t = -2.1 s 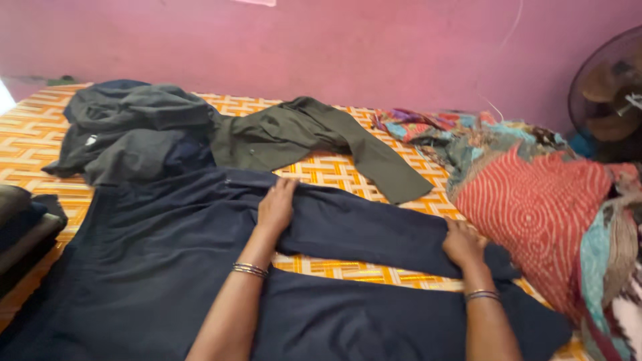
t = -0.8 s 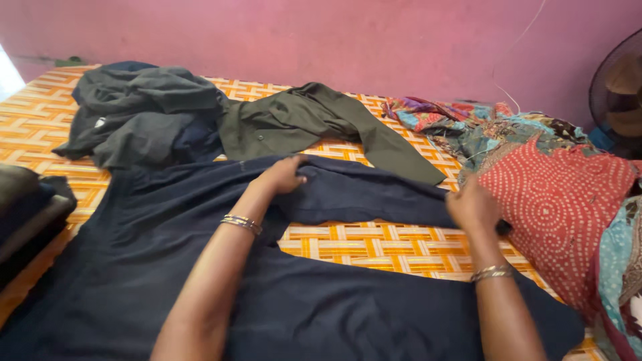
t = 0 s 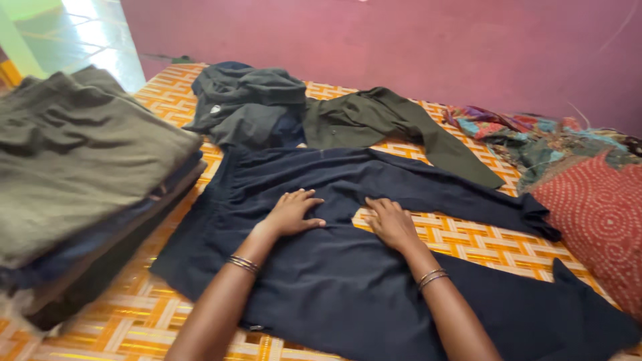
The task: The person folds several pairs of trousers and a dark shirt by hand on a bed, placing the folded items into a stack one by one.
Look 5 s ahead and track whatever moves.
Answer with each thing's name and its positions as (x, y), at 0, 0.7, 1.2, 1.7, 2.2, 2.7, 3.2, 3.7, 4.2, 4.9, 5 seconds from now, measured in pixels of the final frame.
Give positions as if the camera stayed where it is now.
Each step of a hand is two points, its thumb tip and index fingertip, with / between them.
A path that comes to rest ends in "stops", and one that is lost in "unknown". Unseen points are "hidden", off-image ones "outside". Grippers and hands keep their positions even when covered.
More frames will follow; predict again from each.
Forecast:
navy blue trousers: (341, 231) (348, 238) (358, 234) (351, 223) (354, 240) (354, 228) (357, 221) (359, 223) (357, 222) (351, 232) (351, 232)
left hand: (323, 226)/(320, 199) (331, 236)/(335, 224) (311, 191)/(312, 183) (249, 177)/(234, 158) (349, 240)/(354, 230) (440, 257)/(439, 240) (442, 231)/(435, 224) (523, 327)/(534, 299) (524, 331)/(535, 303) (407, 191)/(419, 180) (356, 169)/(365, 159)
right hand: (370, 218)/(371, 205) (385, 211)/(386, 205) (386, 210)/(387, 200) (315, 252)/(312, 222) (418, 221)/(416, 208) (587, 292)/(604, 286) (620, 297)/(637, 301) outside (554, 272)/(596, 259) (547, 264)/(567, 247) (531, 247)/(545, 230)

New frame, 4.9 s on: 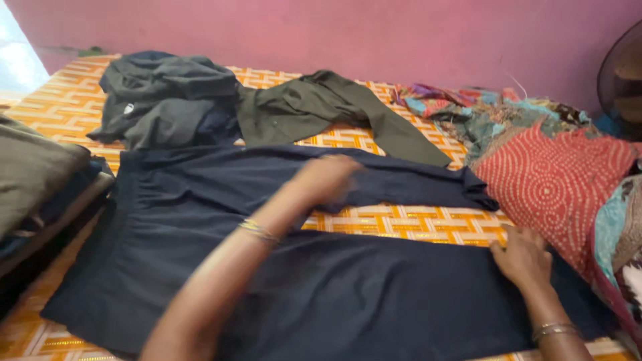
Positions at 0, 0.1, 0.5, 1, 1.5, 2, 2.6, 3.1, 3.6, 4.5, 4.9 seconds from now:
navy blue trousers: (291, 239) (291, 239) (285, 233) (287, 235) (286, 234) (291, 258) (288, 309) (292, 286) (299, 294) (312, 264) (320, 267)
left hand: (346, 186)/(358, 173) (289, 168)/(299, 156) (238, 147)/(245, 138) (219, 146)/(220, 146) (184, 155)/(178, 145) (130, 204)/(134, 198) (117, 272)/(108, 265) (95, 262)/(79, 234) (156, 270)/(164, 237) (488, 305)/(499, 273) (516, 327)/(534, 295)
right hand: (490, 242)/(507, 223) (475, 228)/(485, 208) (426, 175)/(430, 162) (387, 173)/(389, 156) (401, 180)/(406, 168) (487, 220)/(487, 208) (310, 286)/(309, 277) (190, 360)/(182, 314) (353, 216)/(354, 202) (532, 241)/(552, 227) (476, 244)/(493, 227)

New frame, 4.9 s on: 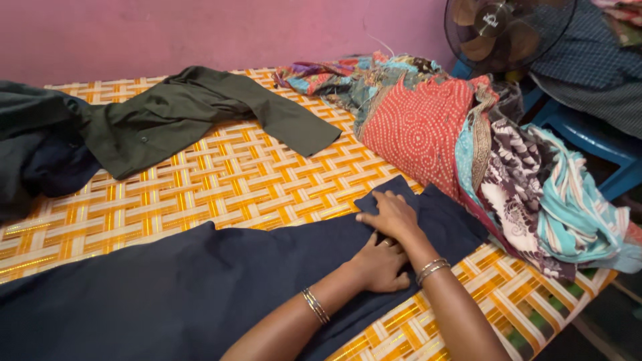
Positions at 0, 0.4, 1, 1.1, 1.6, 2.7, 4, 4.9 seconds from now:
navy blue trousers: (206, 296) (196, 300) (192, 300) (193, 299) (198, 298) (208, 325) (167, 266) (155, 275)
left hand: (405, 281)/(414, 247) (406, 284)/(418, 254) (351, 228)/(343, 218) (351, 230)/(342, 218) (345, 228)/(335, 214) outside outside outside
right hand: (362, 214)/(374, 193) (453, 203)/(464, 196) (437, 200)/(440, 189) (436, 204)/(440, 197) (438, 201)/(436, 185) (230, 273)/(236, 254) (241, 251)/(243, 240) outside/(125, 348)

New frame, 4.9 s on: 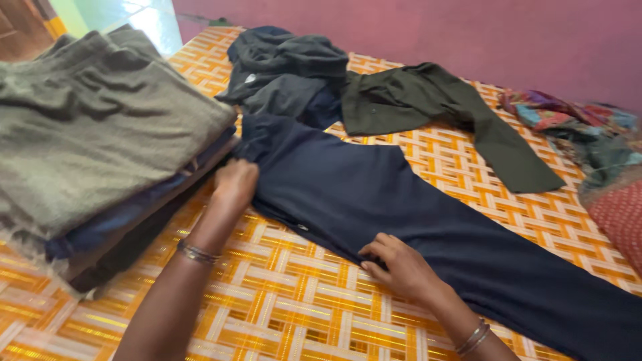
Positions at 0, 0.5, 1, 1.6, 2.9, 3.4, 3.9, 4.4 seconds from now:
navy blue trousers: (391, 213) (401, 209) (381, 209) (382, 212) (401, 214) (410, 216) stops
left hand: (246, 177)/(249, 174) (364, 252)/(368, 230) (507, 314)/(510, 280) (521, 342)/(532, 310) (429, 255)/(441, 232) (405, 274)/(404, 264) (393, 275)/(392, 274) (412, 276)/(408, 269)
right hand: (367, 260)/(366, 250) (551, 282)/(552, 272) outside outside (468, 279)/(469, 256) (468, 288)/(472, 284) (460, 301)/(464, 299) (484, 293)/(485, 288)

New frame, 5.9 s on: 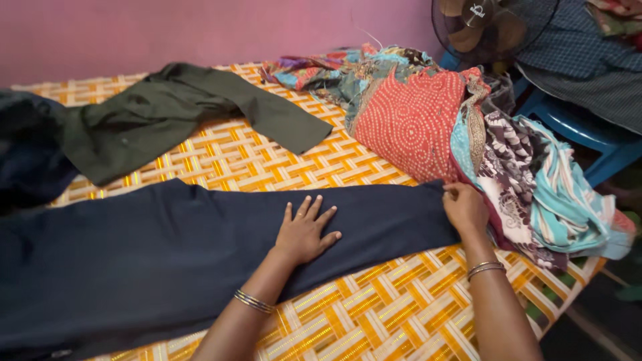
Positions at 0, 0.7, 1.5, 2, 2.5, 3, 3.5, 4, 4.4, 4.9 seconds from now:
navy blue trousers: (186, 261) (190, 266) (169, 291) (120, 277) (133, 288) (115, 288) (206, 250) (196, 253) (197, 251) (202, 251)
left hand: (340, 236)/(334, 207) (377, 276)/(368, 236) (63, 231)/(108, 213) outside outside (158, 291)/(143, 258) (203, 251)/(196, 223) (108, 259)/(69, 229) (148, 249)/(134, 224) (150, 251)/(132, 227)
right hand: (440, 196)/(444, 189) (442, 209)/(445, 209) (264, 159)/(266, 141) (29, 231)/(42, 202) (235, 220)/(255, 221) (228, 229)/(234, 205) (273, 177)/(286, 149) (202, 232)/(226, 192) (166, 266)/(173, 223) (208, 218)/(236, 179)

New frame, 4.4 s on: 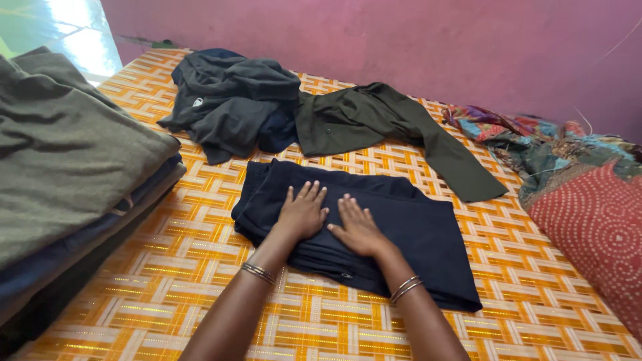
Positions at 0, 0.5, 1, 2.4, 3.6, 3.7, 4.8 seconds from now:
left hand: (328, 208)/(326, 185) (329, 211)/(323, 187) (329, 210)/(322, 187) (278, 188)/(263, 175) (280, 183)/(269, 149) (275, 184)/(265, 150) (337, 228)/(324, 192)
right hand: (332, 227)/(346, 198) (375, 207)/(407, 187) (342, 216)/(361, 191) (343, 216)/(361, 193) (344, 216)/(361, 193) (344, 216)/(362, 193) (373, 215)/(399, 193)

